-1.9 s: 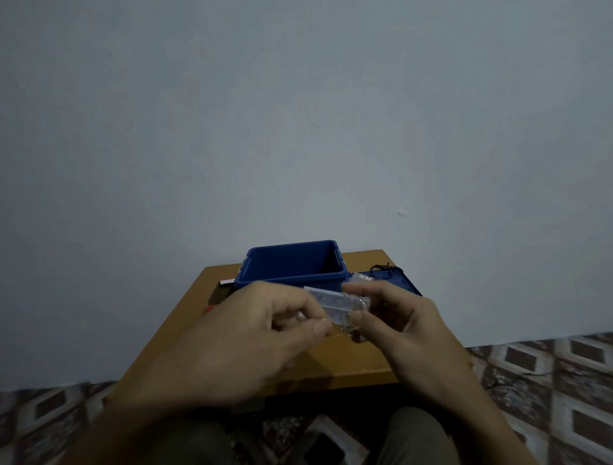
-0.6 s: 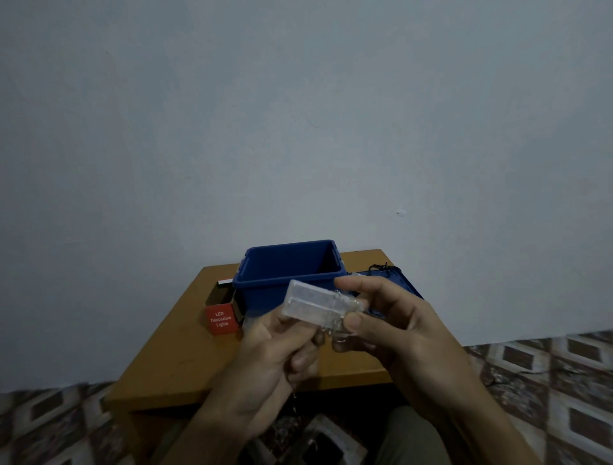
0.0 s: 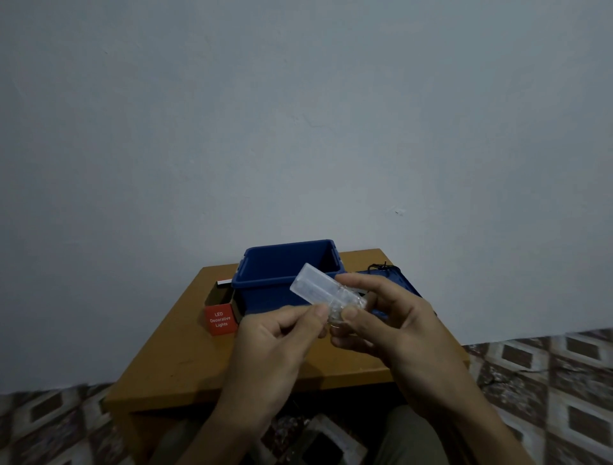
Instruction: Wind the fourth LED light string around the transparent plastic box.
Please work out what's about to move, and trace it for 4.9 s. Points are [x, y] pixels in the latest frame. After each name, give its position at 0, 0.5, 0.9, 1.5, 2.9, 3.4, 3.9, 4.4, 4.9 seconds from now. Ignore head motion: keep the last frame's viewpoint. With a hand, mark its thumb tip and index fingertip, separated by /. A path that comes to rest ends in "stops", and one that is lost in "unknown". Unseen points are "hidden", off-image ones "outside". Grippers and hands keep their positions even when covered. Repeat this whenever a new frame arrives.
clear battery case with LED string: [328, 292] [331, 295] [343, 287] [336, 305] [337, 282] [338, 292] [349, 283] [346, 292] [330, 316]
left hand: [325, 304]/[338, 326] [327, 309]/[336, 332] [331, 318]/[337, 337] [335, 273]/[324, 294] [327, 290]/[327, 321] [334, 298]/[338, 326] [327, 310]/[329, 329] [313, 287]/[305, 307] [339, 247]/[334, 258]
right hand: [344, 312]/[335, 282] [348, 308]/[342, 275] [359, 300]/[356, 278] [348, 313]/[347, 294] [356, 303]/[353, 277] [357, 306]/[348, 278] [366, 298]/[365, 272] [356, 305]/[357, 288] [352, 325]/[345, 309]

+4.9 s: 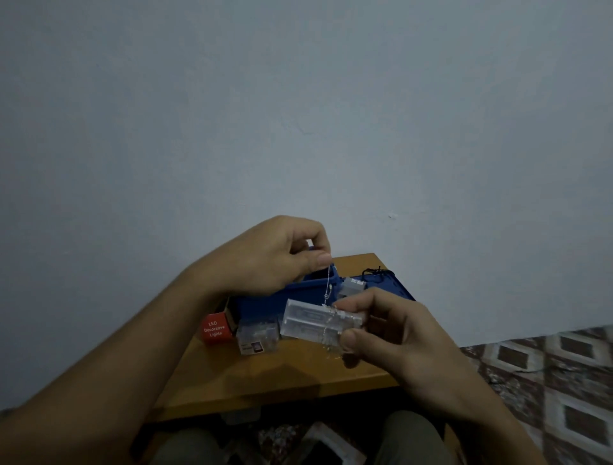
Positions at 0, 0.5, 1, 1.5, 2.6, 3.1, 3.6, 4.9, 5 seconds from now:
clear battery case with LED string: [322, 324] [328, 316] [329, 291] [333, 301] [332, 312] [328, 321] [339, 292] [339, 293] [343, 291]
left hand: [329, 255]/[324, 266] [320, 311]/[330, 314] [315, 299]/[325, 320] [324, 304]/[333, 323] [328, 285]/[323, 297] [329, 280]/[323, 288] [333, 297]/[338, 289] [325, 307]/[338, 329] [318, 310]/[334, 321]
right hand: [343, 333]/[337, 317] [350, 328]/[342, 307] [346, 308]/[348, 269] [348, 316]/[340, 286] [347, 319]/[336, 288] [352, 328]/[335, 296] [357, 309]/[350, 274] [355, 308]/[355, 269] [357, 307]/[356, 271]

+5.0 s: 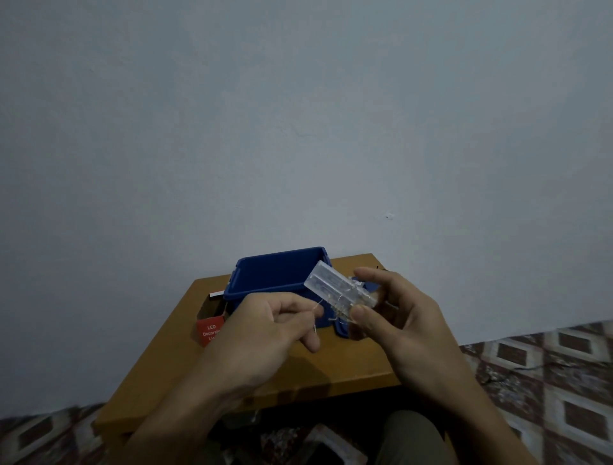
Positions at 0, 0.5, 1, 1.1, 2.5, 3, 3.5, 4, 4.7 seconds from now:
clear battery case with LED string: [340, 291] [340, 299] [324, 322] [327, 324] [329, 300] [322, 304] [307, 310] [324, 341] [339, 362]
left hand: [315, 311]/[332, 322] [321, 288]/[318, 306] [331, 278]/[325, 289] [328, 285]/[320, 297] [321, 297]/[312, 327] [306, 304]/[309, 314] [295, 288]/[293, 318] [309, 313]/[310, 356] [335, 333]/[325, 376]
right hand: [354, 307]/[352, 272] [349, 315]/[348, 291] [344, 336]/[335, 319] [347, 337]/[337, 319] [341, 315]/[334, 279] [326, 331]/[324, 304] [309, 352]/[303, 320] [321, 323]/[314, 331] [334, 344]/[330, 357]

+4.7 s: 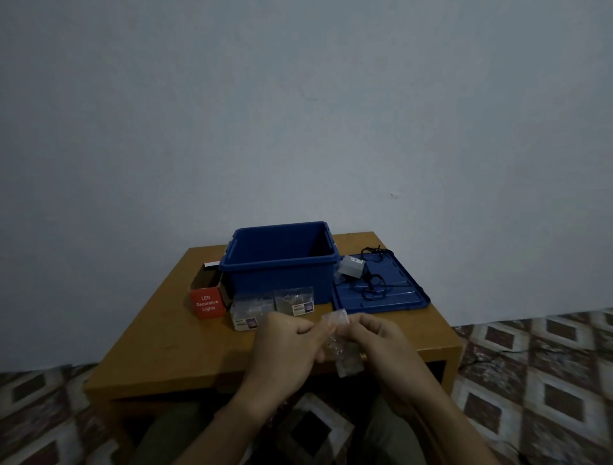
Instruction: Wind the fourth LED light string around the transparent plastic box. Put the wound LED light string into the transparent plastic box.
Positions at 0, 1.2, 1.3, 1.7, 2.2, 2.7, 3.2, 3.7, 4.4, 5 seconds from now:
clear battery case with LED string: [342, 343] [369, 253] [377, 250] [385, 290] [319, 323] [300, 294] [294, 298] [285, 308] [281, 325] [285, 326]
clear plastic packaging box: [351, 268] [350, 256] [353, 254] [340, 278] [286, 311] [286, 316] [283, 315] stops
left hand: [341, 314]/[328, 358] [367, 266]/[359, 262] [368, 265]/[364, 259] [335, 278]/[334, 280] [278, 323]/[282, 298] [276, 330]/[279, 304] [273, 325]/[274, 300] [271, 327]/[270, 299] [276, 329]/[281, 311] [278, 324]/[281, 327]
right hand: [338, 325]/[332, 337] [367, 243]/[368, 248] [376, 240]/[373, 247] [385, 281]/[379, 284] [315, 307]/[315, 322] [303, 293]/[298, 288] [299, 300]/[295, 291] [289, 306]/[284, 300] [282, 323]/[288, 317] [289, 330]/[290, 327]

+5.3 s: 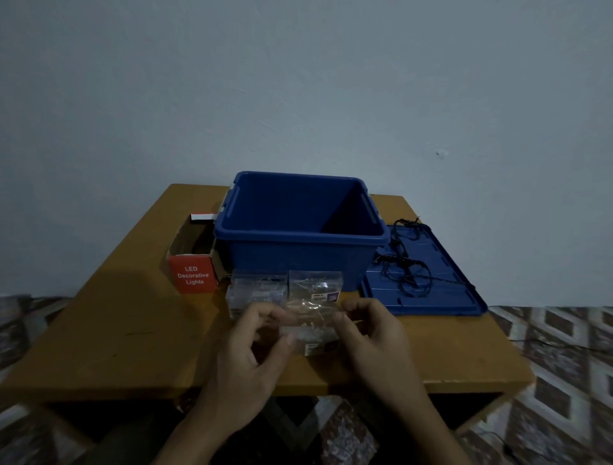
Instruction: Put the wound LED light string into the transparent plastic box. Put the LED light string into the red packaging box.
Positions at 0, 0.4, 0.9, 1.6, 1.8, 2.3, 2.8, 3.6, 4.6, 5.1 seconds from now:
clear battery case with LED string: [309, 336] [309, 337] [308, 337] [307, 340] [306, 341] [309, 341] [309, 339] [313, 300] stops
clear plastic packaging box: [311, 333] [310, 338] [308, 338] [307, 340] [307, 341] [307, 341] [308, 338] [313, 298] [298, 294] [298, 294]
red LED lights packaging box: [194, 257] [194, 257] [194, 257] [194, 257] [194, 257] [194, 257] [194, 257] [194, 257] [191, 250] [140, 285]
left hand: [297, 335]/[295, 321] [284, 325]/[289, 305] [284, 325]/[295, 312] [291, 317]/[296, 312] [287, 326]/[296, 319] [296, 320]/[306, 317] [286, 320]/[293, 318] [286, 311]/[295, 328] [176, 235]/[173, 227] [115, 268]/[82, 245]
right hand: [333, 312]/[336, 308] [331, 325]/[332, 326] [333, 325]/[329, 321] [332, 327]/[328, 325] [332, 329]/[328, 330] [328, 326]/[321, 326] [334, 321]/[331, 328] [346, 290]/[340, 301] [179, 277]/[186, 256] [123, 308]/[151, 292]

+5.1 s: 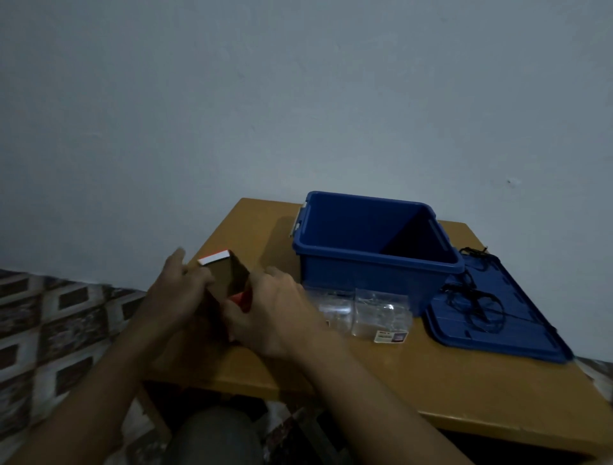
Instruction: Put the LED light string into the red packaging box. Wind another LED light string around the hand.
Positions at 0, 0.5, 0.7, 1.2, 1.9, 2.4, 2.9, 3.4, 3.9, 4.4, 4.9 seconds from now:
red LED lights packaging box: [228, 288] [286, 351] [343, 356] [363, 331] [366, 317] [392, 314] stops
black LED light string: [473, 294] [473, 294] [473, 294] [473, 294] [473, 294] [473, 294] [473, 294] [492, 304] [536, 295] [540, 333] [602, 410]
left hand: [211, 270]/[184, 248] [245, 305]/[244, 338] [294, 324]/[295, 345] [322, 311]/[322, 318] [327, 299]/[323, 310] [349, 277]/[342, 273] [498, 283]/[515, 271] [495, 293]/[498, 292] [552, 263]/[546, 272] [563, 292]/[567, 307] outside
right hand: [219, 305]/[238, 294] [303, 368]/[323, 319] [372, 367]/[383, 322] [393, 344]/[401, 298] [395, 330]/[406, 281] [453, 334]/[451, 311] [525, 309]/[512, 306] [528, 309]/[524, 314] outside/[607, 311] outside outside

